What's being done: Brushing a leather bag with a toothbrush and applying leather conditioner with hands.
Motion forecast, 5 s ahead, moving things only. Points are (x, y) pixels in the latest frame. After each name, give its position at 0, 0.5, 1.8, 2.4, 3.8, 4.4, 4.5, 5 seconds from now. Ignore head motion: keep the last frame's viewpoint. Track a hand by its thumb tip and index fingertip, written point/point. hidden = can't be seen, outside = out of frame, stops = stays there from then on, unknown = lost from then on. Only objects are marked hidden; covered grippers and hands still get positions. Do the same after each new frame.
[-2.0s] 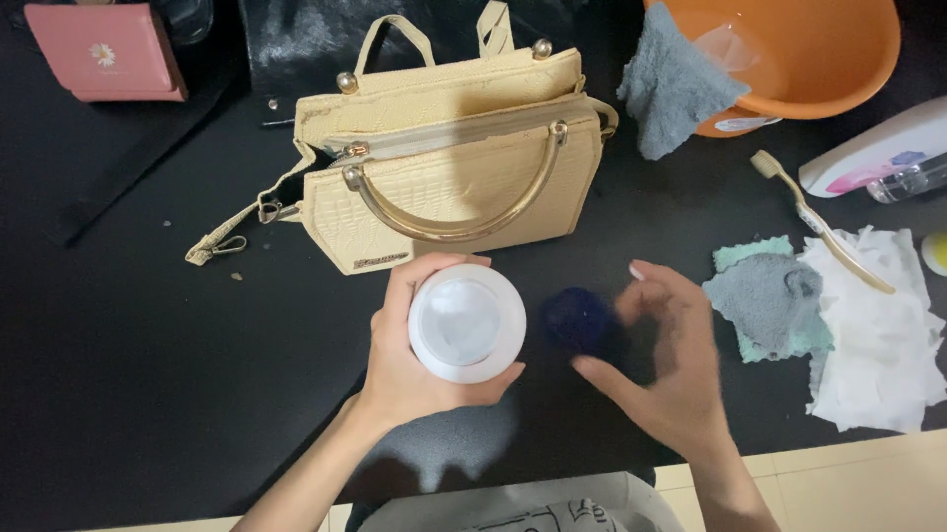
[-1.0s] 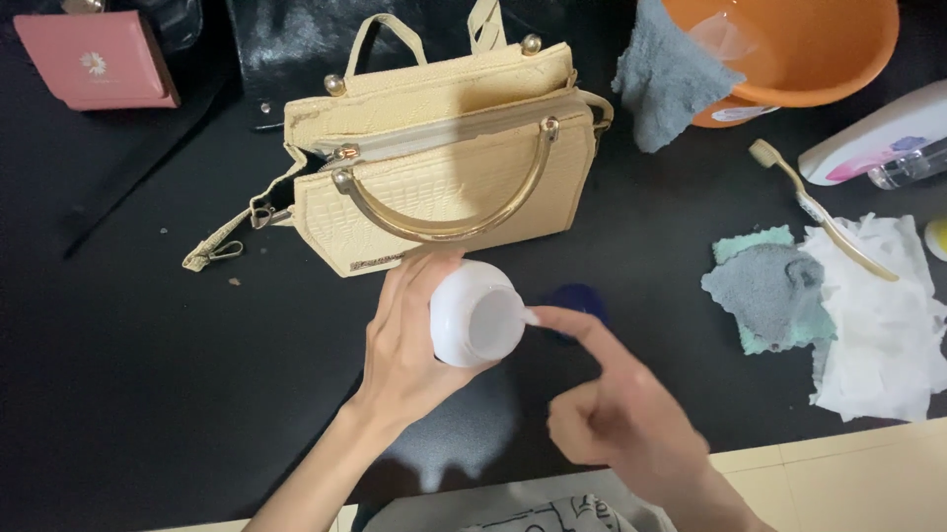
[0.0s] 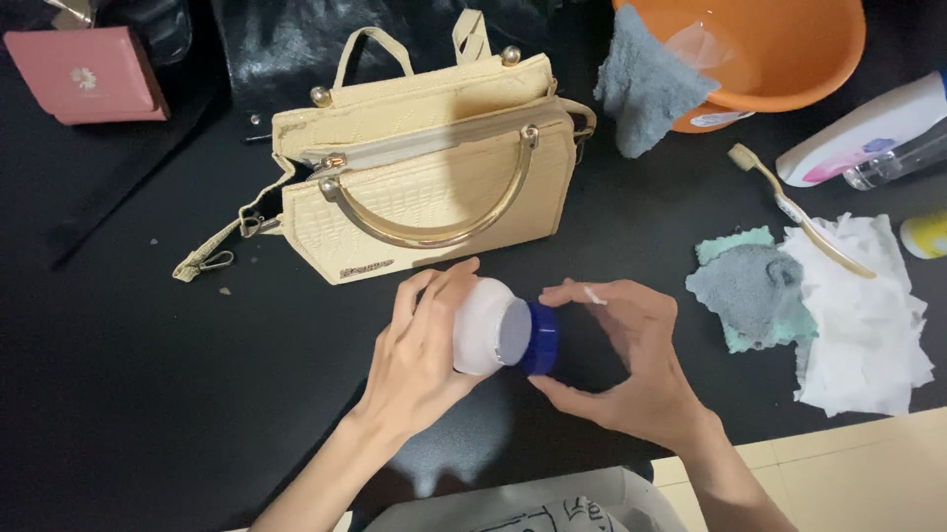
white cream jar: (484, 327) (495, 331) (639, 259) (705, 180) stops
blue jar lid: (540, 338) (531, 334) (683, 236) (749, 165) stops
pale yellow leather handbag: (429, 185) (429, 185) (429, 185) (429, 185) (434, 188) (439, 169) (435, 162) (412, 138)
left hand: (498, 353)/(472, 276) (506, 385)/(499, 279) (579, 338)/(563, 273) (241, 186)/(257, 220) (345, 230)/(331, 58) (367, 96)/(337, 4) (368, 67)/(360, 18) (347, 72)/outside
right hand: (533, 376)/(581, 287) (543, 364)/(519, 314) (652, 250)/(787, 174) (719, 205)/(759, 150) (701, 182)/(727, 123) (651, 171)/(685, 105) (622, 153)/(663, 90) (462, 1)/outside

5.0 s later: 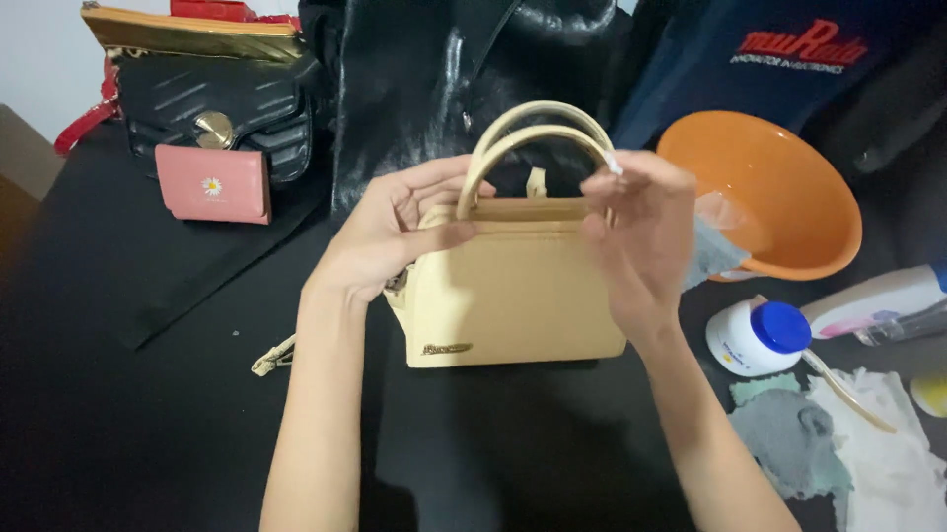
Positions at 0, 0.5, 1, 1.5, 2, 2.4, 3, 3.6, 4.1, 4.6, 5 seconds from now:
pale yellow leather handbag: (516, 285) (505, 291) (502, 295) (525, 302) (547, 301) (523, 301) (529, 305) (536, 313) stops
left hand: (479, 234)/(490, 164) (476, 241)/(489, 174) (475, 248)/(491, 182) (489, 259)/(449, 210) (535, 254)/(488, 208) (595, 242)/(535, 186) (617, 259)/(551, 192) (593, 294)/(502, 237) (530, 321)/(453, 260) (562, 304)/(484, 244) (591, 292)/(515, 229)
right hand: (595, 211)/(615, 171) (459, 224)/(472, 183) (482, 196)/(513, 143) (634, 218)/(678, 151) (686, 226)/(701, 157) (682, 218)/(690, 159) (701, 236)/(697, 171) (707, 227)/(696, 165) stops

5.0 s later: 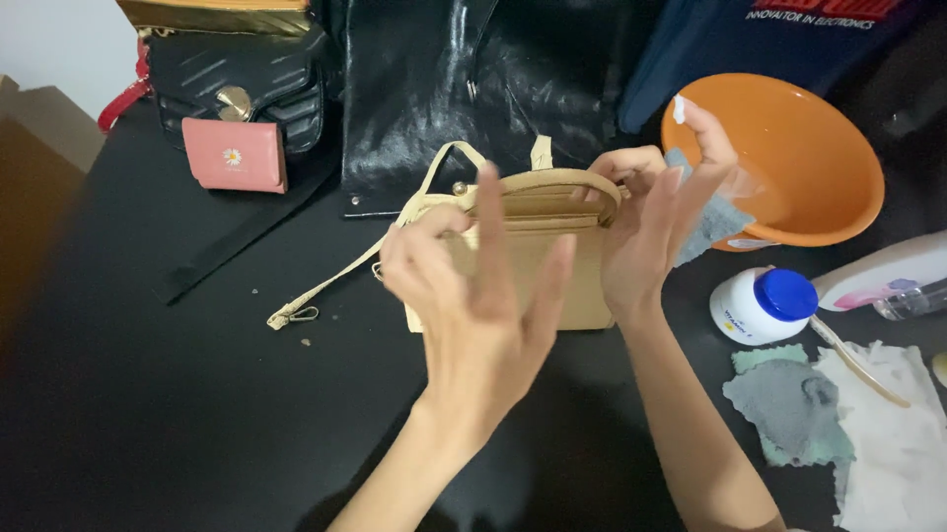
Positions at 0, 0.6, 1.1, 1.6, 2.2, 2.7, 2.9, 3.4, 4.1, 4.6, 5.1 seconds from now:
pale yellow leather handbag: (518, 265) (531, 263) (520, 264) (556, 260) (536, 262) (525, 262) (522, 261) (516, 256) (525, 273) (516, 279) (514, 277)
left hand: (567, 241)/(485, 175) (624, 223)/(558, 158) (614, 266)/(624, 194) (585, 203)/(542, 134) (601, 241)/(528, 177) (588, 297)/(588, 230) (574, 292)/(556, 244) (563, 287)/(531, 226) (552, 278)/(502, 214) (605, 306)/(568, 230) (556, 320)/(510, 257)
right hand: (674, 169)/(675, 113) (704, 170)/(691, 109) (837, 151)/(783, 80) (851, 148)/(798, 74) (819, 137)/(761, 71) (848, 139)/(797, 67) (779, 146)/(736, 76) (682, 174)/(686, 103) (653, 103)/(643, 44) (615, 91)/(621, 48) (609, 88)/(614, 55)

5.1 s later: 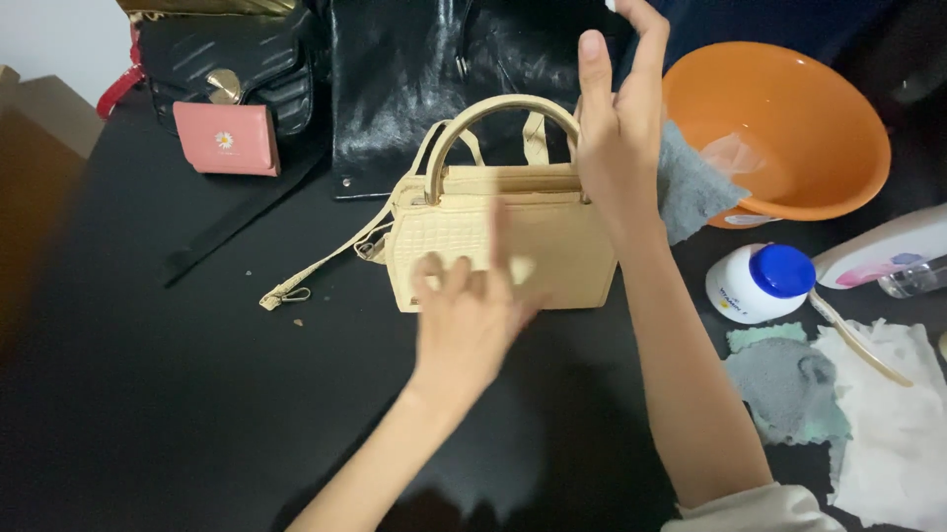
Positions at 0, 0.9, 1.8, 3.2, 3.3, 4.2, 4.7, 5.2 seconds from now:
pale yellow leather handbag: (503, 242) (502, 241) (494, 239) (483, 206) (483, 205) (488, 203) stops
left hand: (551, 290)/(502, 225) (601, 308)/(561, 222) (398, 179)/(407, 145) (406, 104)/(428, 114) (408, 106)/(430, 116) (404, 102)/(432, 110) (399, 213)/(413, 116) (353, 151)/(419, 118)
right hand: (595, 42)/(602, 9) (597, 45)/(604, 9) (624, 40)/(634, 3) (441, 235)/(448, 183) (423, 258)/(420, 194) (366, 265)/(411, 218) (404, 220)/(411, 151) (394, 231)/(419, 151)

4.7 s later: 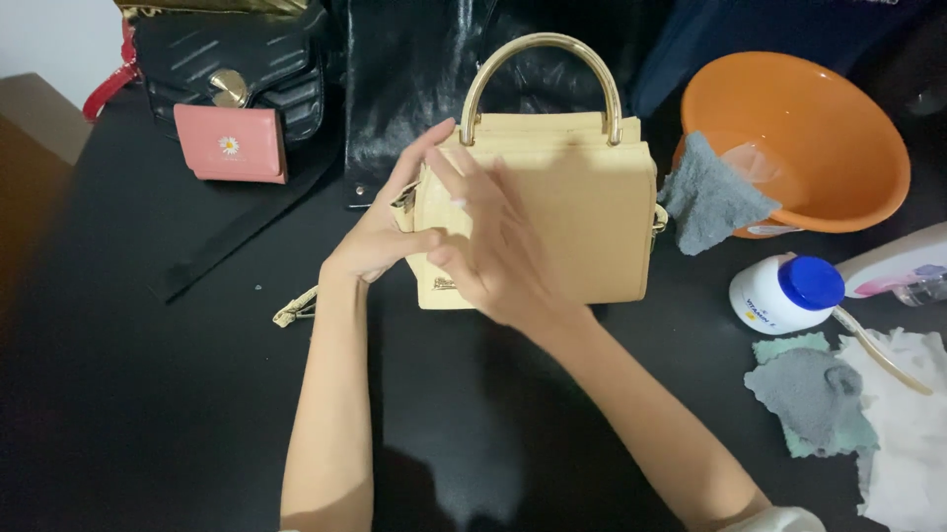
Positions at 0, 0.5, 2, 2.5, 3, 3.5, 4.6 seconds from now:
left hand: (444, 233)/(451, 128) (391, 166)/(449, 129) (412, 186)/(428, 154) (409, 188)/(427, 154) (411, 185)/(428, 156) (412, 187)/(428, 154) (411, 195)/(427, 153)
right hand: (441, 237)/(449, 165) (423, 247)/(459, 166) (432, 344)/(438, 254) (452, 316)/(441, 244) (470, 321)/(443, 258) (474, 321)/(431, 286) (446, 253)/(439, 189)

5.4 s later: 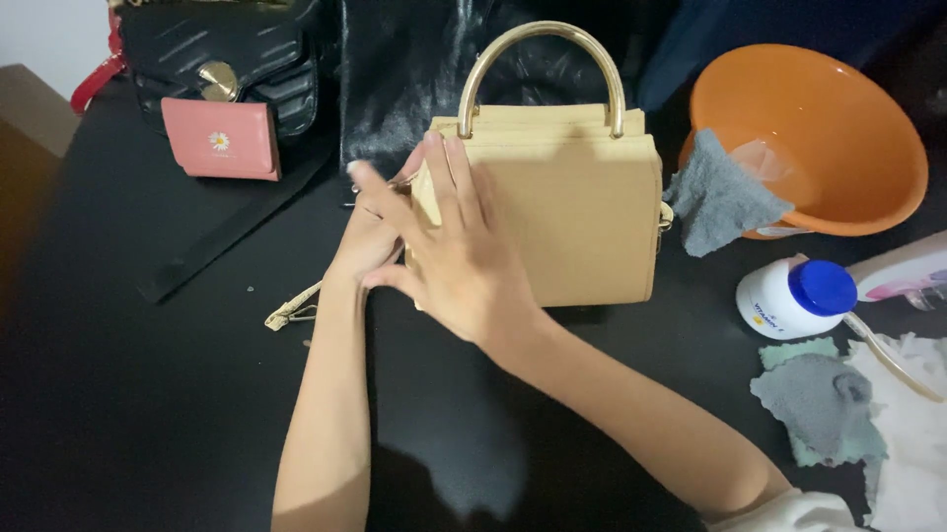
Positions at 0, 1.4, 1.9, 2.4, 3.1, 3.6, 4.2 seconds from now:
left hand: (428, 194)/(432, 155) (413, 204)/(430, 157) (414, 207)/(437, 165) (431, 226)/(444, 173) (440, 231)/(435, 160) (446, 234)/(440, 159) (431, 228)/(432, 156)
right hand: (373, 274)/(372, 173) (449, 267)/(512, 172) (469, 271)/(545, 177) (473, 260)/(527, 169) (485, 279)/(514, 191) (525, 252)/(546, 171) (446, 281)/(525, 187)

